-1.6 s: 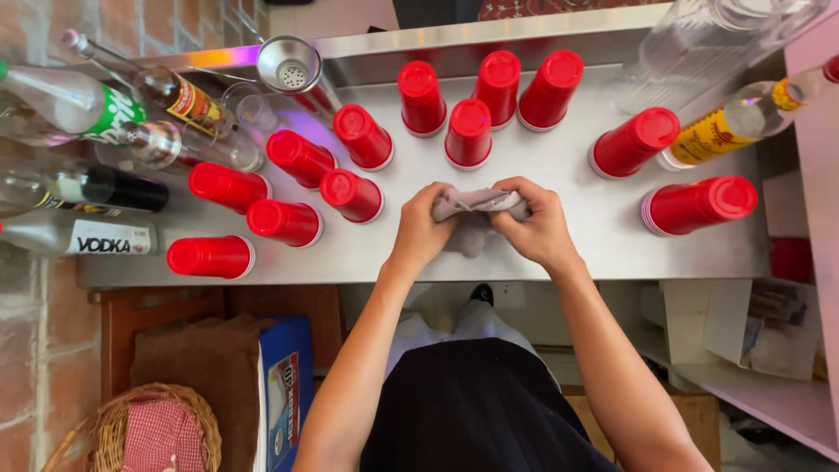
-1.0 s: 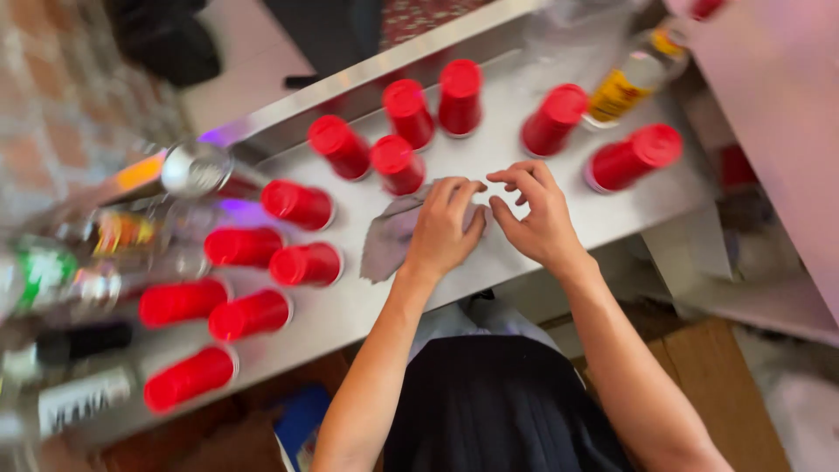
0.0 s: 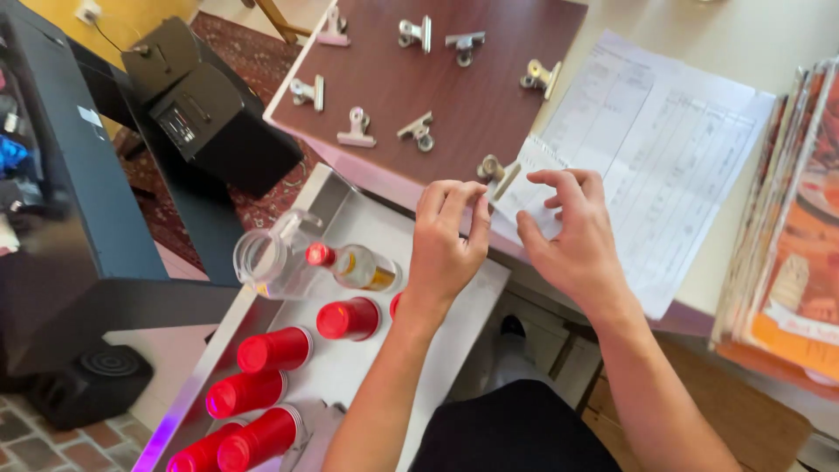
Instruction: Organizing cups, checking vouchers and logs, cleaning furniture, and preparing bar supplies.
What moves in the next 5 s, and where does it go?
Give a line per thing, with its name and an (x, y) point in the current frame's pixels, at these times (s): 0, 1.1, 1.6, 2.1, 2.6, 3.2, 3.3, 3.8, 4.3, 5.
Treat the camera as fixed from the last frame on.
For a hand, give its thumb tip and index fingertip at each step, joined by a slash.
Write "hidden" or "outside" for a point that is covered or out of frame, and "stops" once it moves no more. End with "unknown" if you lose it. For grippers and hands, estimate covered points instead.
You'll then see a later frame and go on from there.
small cash voucher slip: (527, 194) (523, 211) (524, 210) (531, 225) (412, 232) (332, 223) (331, 215) (350, 192) (363, 179) (364, 189)
silver bulldog clip: (498, 176) (502, 186) (499, 188) (501, 196) (478, 183) stops
silver bulldog clip: (357, 130) (357, 130) (357, 130) (357, 130) (357, 130) (354, 143) (361, 138) (367, 147) stops
left hand: (481, 201)/(481, 188) (500, 160)/(496, 160) (499, 157)/(500, 163) (499, 173)/(502, 168) (396, 230)/(389, 215) (314, 226)/(290, 203) (313, 218)/(290, 197) (335, 193)/(309, 159) (344, 178)/(333, 165) (341, 166)/(339, 170)
right hand: (522, 219)/(532, 177) (525, 201)/(548, 151) (542, 194)/(553, 189) (557, 207)/(562, 200) (431, 213)/(433, 204) (331, 162)/(326, 143) (341, 150)/(338, 134) (354, 125)/(353, 132) (357, 118)/(356, 128) (362, 126)/(366, 129)

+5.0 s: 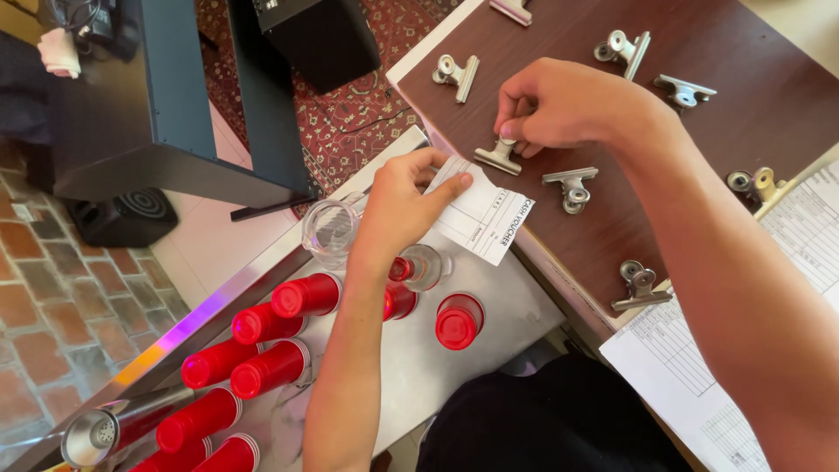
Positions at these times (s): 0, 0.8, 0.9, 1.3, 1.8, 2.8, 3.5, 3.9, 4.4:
small cash voucher slip: (480, 210) (484, 204) (487, 201) (483, 195) (478, 200) (477, 183) (474, 183) (463, 187) (463, 187)
printed log sheets: (701, 367) (701, 367) (701, 367) (701, 367) (701, 367) (701, 367) (701, 367) (701, 367) outside
left hand: (467, 177)/(460, 174) (463, 163)/(458, 171) (462, 163)/(459, 172) (452, 156)/(454, 161) (452, 157)/(453, 156) (453, 142)/(455, 144) (452, 183)/(434, 153) (576, 303)/(578, 282) (626, 338)/(605, 351)
right hand: (506, 132)/(509, 136) (509, 134)/(508, 142) (509, 134)/(507, 142) (506, 136)/(507, 138) (511, 137)/(509, 136) (514, 133)/(511, 135) (525, 154)/(524, 139) (678, 342)/(688, 329) (727, 424)/(763, 415)

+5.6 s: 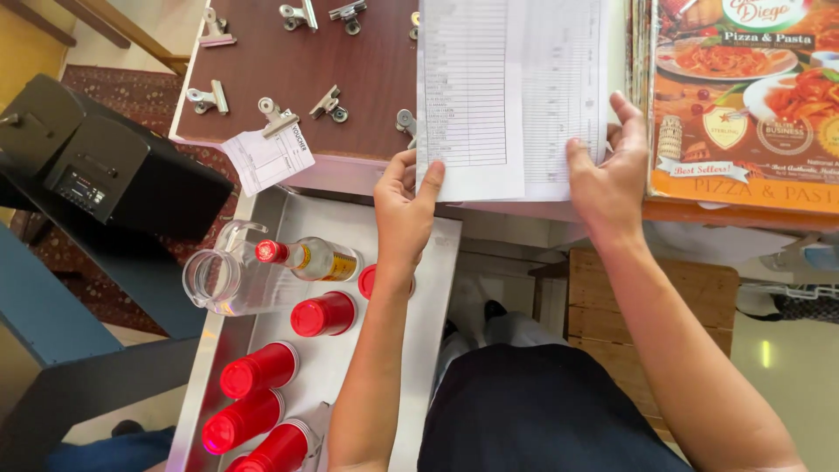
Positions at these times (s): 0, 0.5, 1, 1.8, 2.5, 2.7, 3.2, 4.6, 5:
printed log sheets: (511, 85) (616, 70) (787, 83) (798, 89) (793, 91) (783, 90) (780, 96) (670, 106) (627, 100)
stack of orange pizza menus: (743, 98) (743, 98) (743, 98) (680, 237) (680, 238) (679, 237) (709, 243) (629, 236) (606, 237)
left hand: (438, 161)/(435, 148) (492, 148)/(489, 136) (638, 157)/(619, 165) (655, 104)/(626, 70) (675, 105)/(635, 71) (676, 105)/(635, 71) (680, 107)/(637, 71) (581, 103)/(564, 73) (539, 109)/(523, 86)
right hand: (572, 142)/(613, 93) (664, 139)/(718, 82) (836, 150)/outside outside outside outside outside (790, 129)/(779, 81) (741, 128)/(731, 83)

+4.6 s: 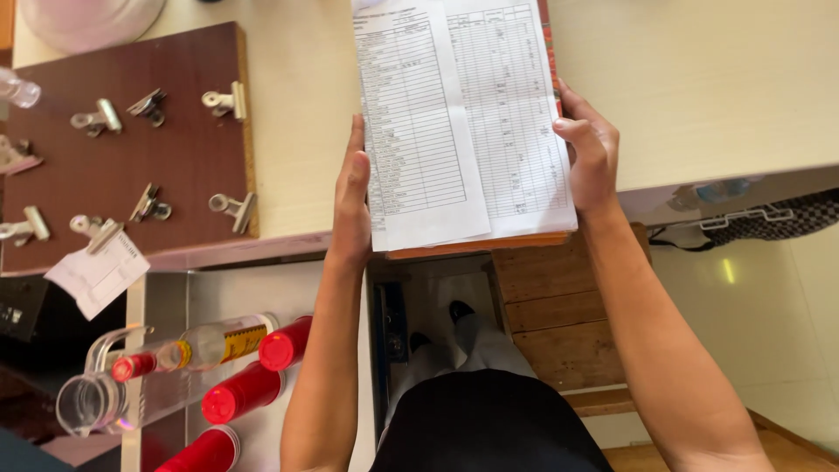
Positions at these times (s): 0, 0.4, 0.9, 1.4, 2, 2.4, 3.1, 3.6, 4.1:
printed log sheets: (463, 125) (430, 125) (421, 121) (414, 125) (410, 120) (404, 166) (404, 166) hidden hidden
stack of orange pizza menus: (485, 244) (463, 252) (483, 235) (485, 227) (459, 218) (428, 214) stops
left hand: (360, 152)/(361, 116) (326, 166)/(330, 137) (311, 165)/(319, 133) (365, 199)/(325, 163) (388, 245)/(378, 253) (496, 343)/(494, 329) (781, 383)/(791, 370) outside outside
right hand: (565, 123)/(553, 76) (526, 130)/(516, 87) (509, 123)/(502, 76) (500, 125)/(492, 66) (535, 177)/(518, 152) (546, 337)/(543, 293) (814, 399)/(828, 367) outside outside

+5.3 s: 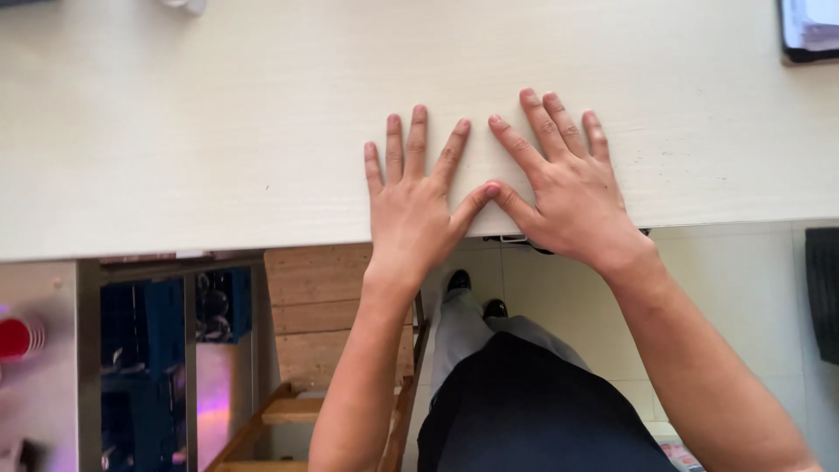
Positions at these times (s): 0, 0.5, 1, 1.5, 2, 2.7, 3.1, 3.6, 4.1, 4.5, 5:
small white plastic holder: hidden outside outside outside (581, 433) outside outside outside outside outside outside
left hand: (492, 185)/(464, 120) (665, 161)/(665, 85) outside outside (572, 373)/(535, 379) outside outside outside outside outside outside
right hand: (490, 186)/(495, 119) (770, 136)/(778, 109) outside outside (580, 390)/(551, 383) outside outside outside outside outside outside

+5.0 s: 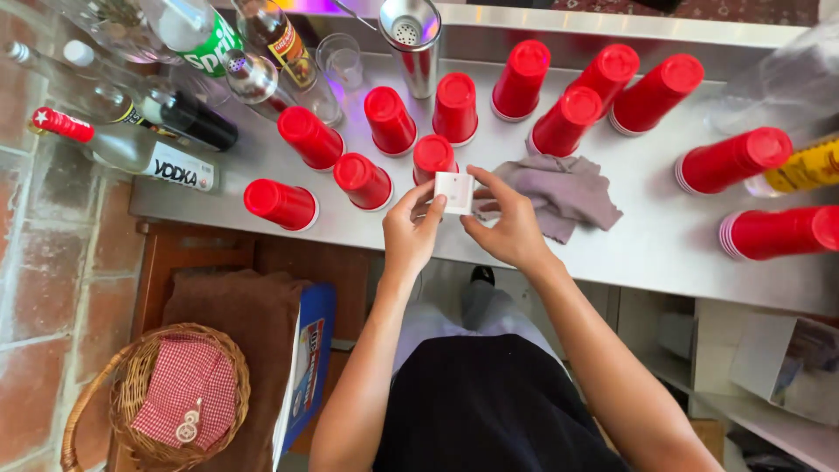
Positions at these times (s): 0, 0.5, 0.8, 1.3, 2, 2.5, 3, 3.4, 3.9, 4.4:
small white plastic holder: (454, 193) (434, 153) (430, 146) (428, 149) (428, 149) hidden hidden hidden hidden hidden
left hand: (442, 197)/(438, 180) (424, 154)/(421, 141) (413, 138)/(410, 119) (532, 193)/(551, 169) outside outside outside outside outside outside
right hand: (464, 218)/(468, 164) (443, 176)/(446, 123) (454, 170)/(476, 110) (547, 224)/(577, 199) outside outside outside outside outside outside

